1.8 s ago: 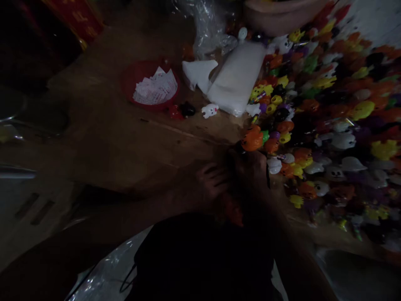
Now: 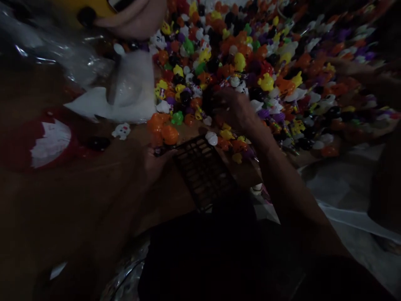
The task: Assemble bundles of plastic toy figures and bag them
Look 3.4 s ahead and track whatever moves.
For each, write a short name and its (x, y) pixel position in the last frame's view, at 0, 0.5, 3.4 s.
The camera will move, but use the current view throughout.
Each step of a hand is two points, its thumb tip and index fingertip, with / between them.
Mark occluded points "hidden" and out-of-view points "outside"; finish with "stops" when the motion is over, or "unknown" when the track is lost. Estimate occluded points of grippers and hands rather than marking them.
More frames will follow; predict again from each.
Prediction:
black plastic grid rack: (204, 171) (204, 177) (197, 177)
orange pumpkin toy stick: (157, 125) (160, 127) (116, 158)
left hand: (177, 150)/(169, 147) (174, 153)/(169, 151) (138, 143)/(151, 139)
right hand: (220, 111)/(215, 106) (253, 161)/(247, 156) (200, 160)/(199, 158)

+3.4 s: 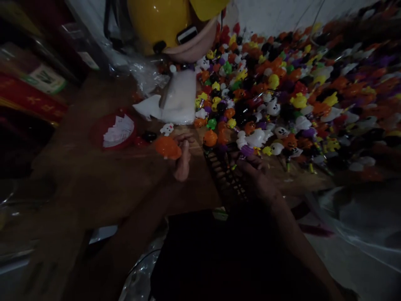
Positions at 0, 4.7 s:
black plastic grid rack: (228, 174) (239, 170)
orange pumpkin toy stick: (167, 147) (195, 143)
white skull toy stick with purple collar: (252, 142) (219, 132)
left hand: (186, 137)/(192, 137) (209, 155)/(200, 162)
right hand: (234, 158)/(231, 158) (263, 109)/(266, 100)

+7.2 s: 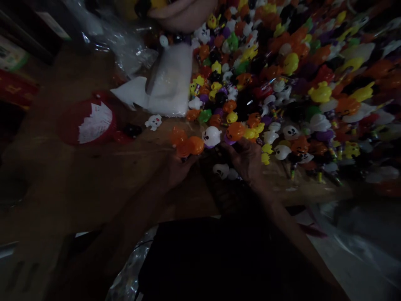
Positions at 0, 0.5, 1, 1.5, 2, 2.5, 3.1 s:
orange pumpkin toy stick with purple collar: (235, 132) (234, 133) (226, 132) stops
black figure toy stick: hidden hidden hidden (301, 114) (291, 115) (258, 127) (249, 144)
left hand: (200, 152)/(198, 153) (200, 154)/(197, 159) (199, 156)/(191, 161) (200, 156)/(191, 158) (200, 155)/(195, 155) (200, 154)/(194, 167) (200, 153)/(196, 155)
right hand: (221, 140)/(220, 139) (221, 141)/(223, 146) (221, 146)/(217, 143) (307, 129)/(300, 132) (281, 136)/(276, 144) (250, 145)/(250, 148) (244, 151)/(245, 148)

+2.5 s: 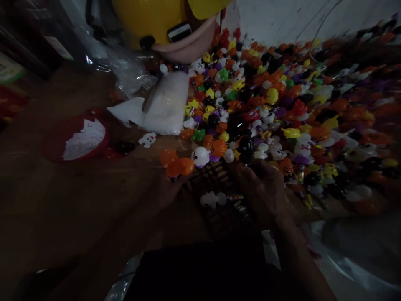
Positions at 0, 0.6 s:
black figure toy stick: (246, 149) (239, 163)
left hand: (192, 172)/(186, 186) (192, 172)/(188, 174)

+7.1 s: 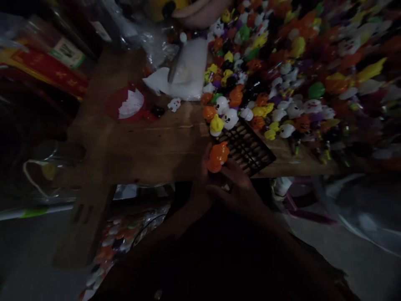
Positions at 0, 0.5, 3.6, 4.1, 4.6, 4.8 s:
orange pumpkin toy stick: (218, 156) (243, 143) (234, 109) stops
orange pumpkin toy stick with white collar: hidden hidden (344, 84) (282, 104) (270, 115) (261, 108)
black figure toy stick with red collar: hidden hidden hidden hidden (192, 148) (202, 172)
left hand: (225, 165)/(219, 154) (218, 154)/(218, 129) (280, 74)/(275, 71) (288, 35)/(277, 46) (203, 123)/(198, 129) (212, 153)/(208, 159)
right hand: (210, 182)/(210, 169) (256, 148)/(248, 140) (348, 98)/(349, 93) (273, 124)/(269, 126) (247, 126)/(249, 124) (243, 120)/(242, 116)

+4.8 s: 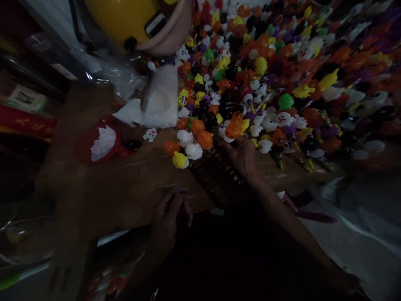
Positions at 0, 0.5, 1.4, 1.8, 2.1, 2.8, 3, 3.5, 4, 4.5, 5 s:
black plastic grid rack: (218, 174) (218, 174) (218, 174) (225, 169) (226, 168) (224, 166) (224, 167) (222, 168) (222, 169) (221, 176) (223, 171)
orange pumpkin toy stick with white collar: (234, 127) (221, 132) stops
black figure toy stick with red collar: (180, 213) (193, 213) (213, 213) (209, 166) (203, 162) (197, 162) (194, 166) (195, 164) (197, 166) (193, 165) (193, 165)
right hand: (219, 141)/(218, 136) (217, 144)/(217, 142) (222, 199)/(216, 195) (204, 173)/(207, 170) (198, 168)/(201, 167) (193, 169)/(198, 166) (196, 172)/(194, 168) (194, 170)/(197, 170) (194, 173)/(194, 175) (298, 142)/(296, 140) (266, 143)/(269, 138)

